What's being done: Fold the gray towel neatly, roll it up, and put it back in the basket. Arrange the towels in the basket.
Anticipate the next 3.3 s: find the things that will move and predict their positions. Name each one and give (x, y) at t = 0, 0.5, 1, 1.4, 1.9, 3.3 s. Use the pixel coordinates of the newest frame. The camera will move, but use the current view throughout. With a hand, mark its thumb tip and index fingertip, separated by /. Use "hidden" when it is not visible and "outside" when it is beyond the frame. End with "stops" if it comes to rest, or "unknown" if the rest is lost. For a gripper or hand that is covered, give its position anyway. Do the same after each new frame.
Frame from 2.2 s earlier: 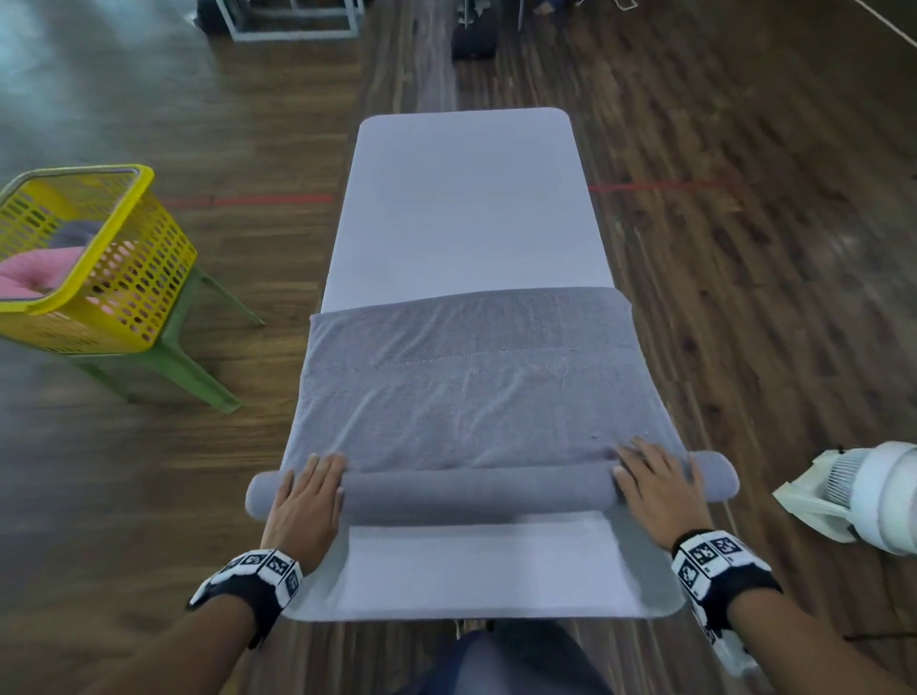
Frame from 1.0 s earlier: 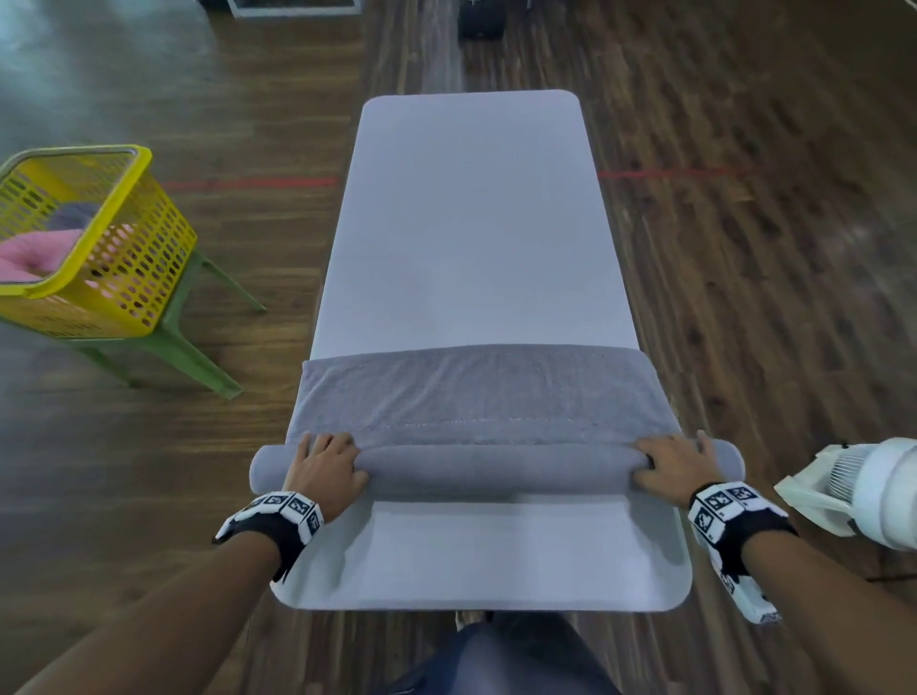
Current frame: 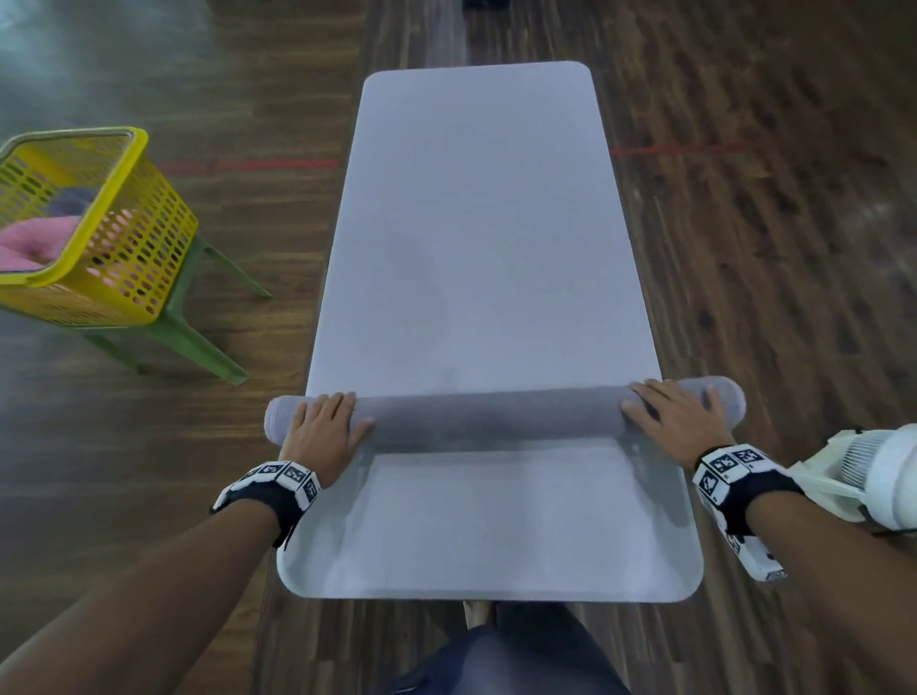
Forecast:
gray towel: (502, 417) (505, 438) (474, 478) (385, 458) hidden hidden
left hand: (366, 421)/(349, 398) (474, 494)/(446, 499) (516, 546)/(503, 548) (323, 585)/(331, 587) unknown
right hand: (628, 408)/(633, 384) (548, 486)/(565, 469) (455, 511)/(521, 427) (387, 489)/(429, 401) unknown

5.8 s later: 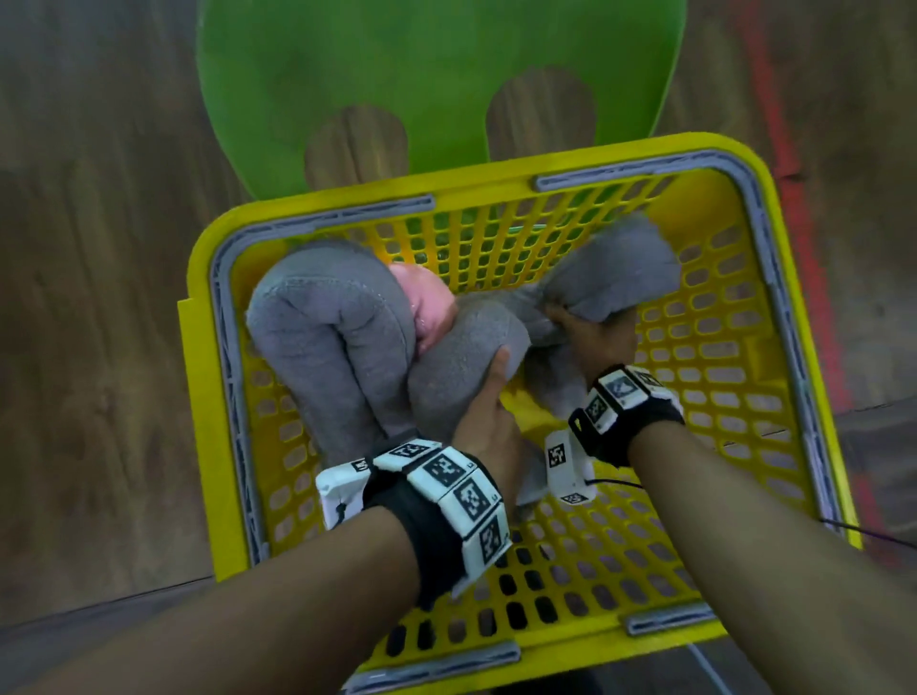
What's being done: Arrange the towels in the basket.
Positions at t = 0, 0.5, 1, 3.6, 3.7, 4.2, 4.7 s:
pink rolled towel: (426, 304) (426, 304) (426, 304) (401, 377) (423, 372) (460, 399) (471, 425)
dark gray rolled towel: (595, 294) (598, 353) (568, 363) hidden hidden (540, 373) hidden
gray rolled towel: (466, 365) (459, 374) (473, 374) (508, 324) (519, 322) (629, 333) (577, 351)
left hand: (490, 445)/(463, 476) (518, 453)/(494, 428) (557, 435)/(545, 421) (470, 350)/(477, 362) (431, 410)/(420, 378) (485, 422)/(477, 395) (561, 346)/(520, 344)
right hand: (549, 306)/(597, 288) (579, 336)/(647, 298) (593, 388)/(630, 343) (474, 307)/(500, 293) (498, 320)/(512, 320) (606, 340)/(653, 296) (600, 351)/(614, 341)

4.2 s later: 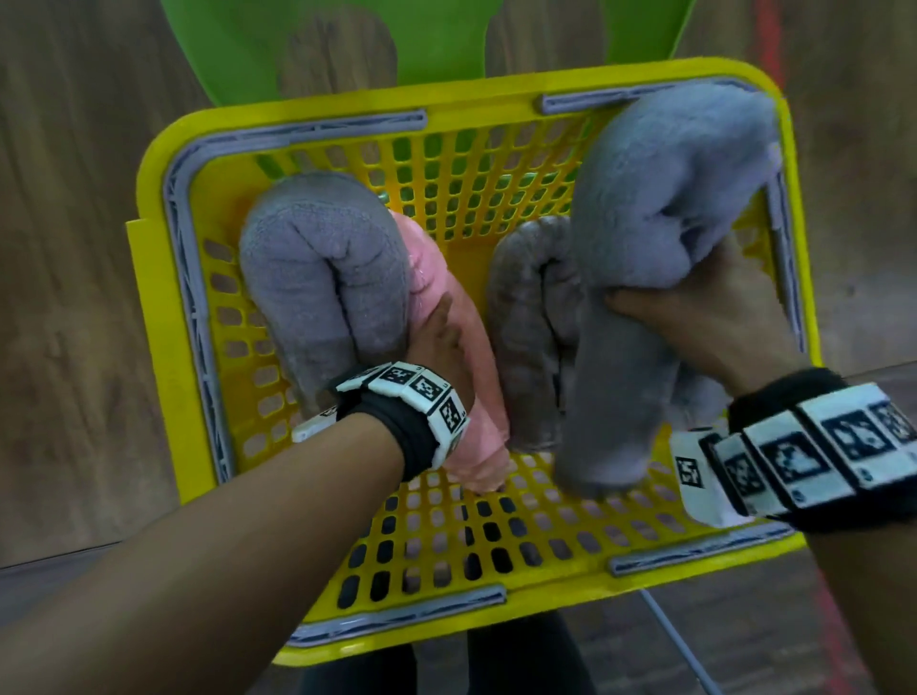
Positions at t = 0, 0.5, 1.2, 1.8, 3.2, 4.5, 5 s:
gray towel: (327, 287) (327, 287) (343, 300) (372, 298) (597, 308) (596, 299) (596, 299)
pink rolled towel: (456, 344) (472, 367) (472, 367) (472, 367) (472, 367) (395, 340) (395, 330)
gray rolled towel: (652, 272) (560, 300) (569, 326) (489, 286) stops
left hand: (472, 377)/(463, 351) (553, 302)/(510, 301) (469, 330)/(422, 310) (373, 345)/(310, 316) (581, 366)/(524, 336) (390, 371)/(343, 359) (374, 360)/(304, 342)
right hand: (606, 294)/(656, 250) (591, 310)/(605, 302) (537, 312)/(560, 284) (386, 356)/(406, 312) (604, 320)/(646, 289) (439, 344)/(462, 302) (469, 336)/(498, 305)

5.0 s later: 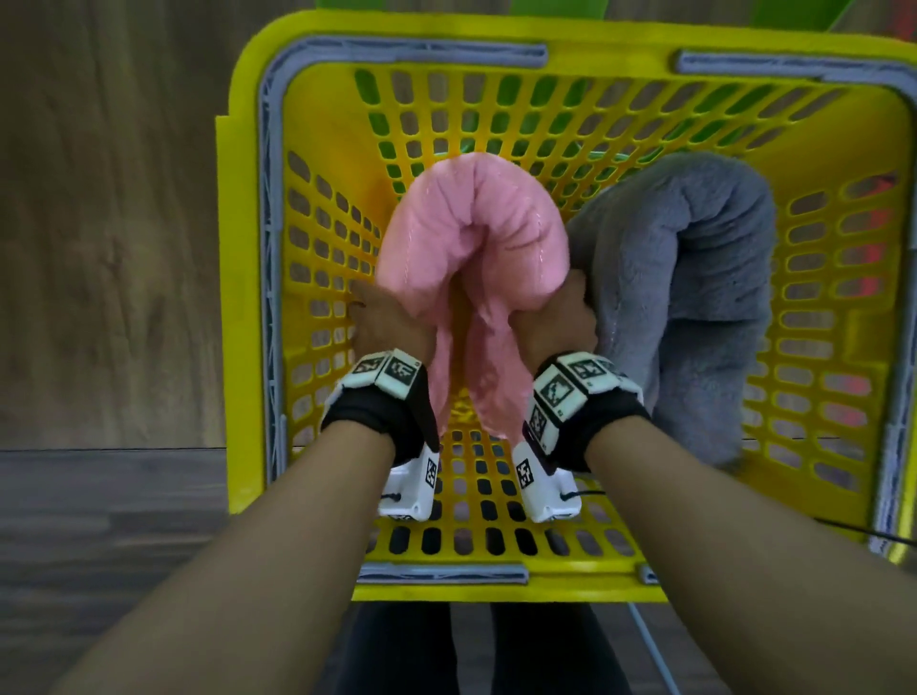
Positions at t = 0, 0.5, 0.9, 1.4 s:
pink rolled towel: (473, 279) (470, 316) (482, 320) (472, 296)
left hand: (423, 317)/(356, 286) (459, 317)/(450, 320) (468, 299)/(474, 306) (423, 301)/(374, 294)
right hand: (524, 311)/(561, 284) (468, 305)/(492, 294) (490, 308)/(480, 319) (487, 329)/(523, 292)

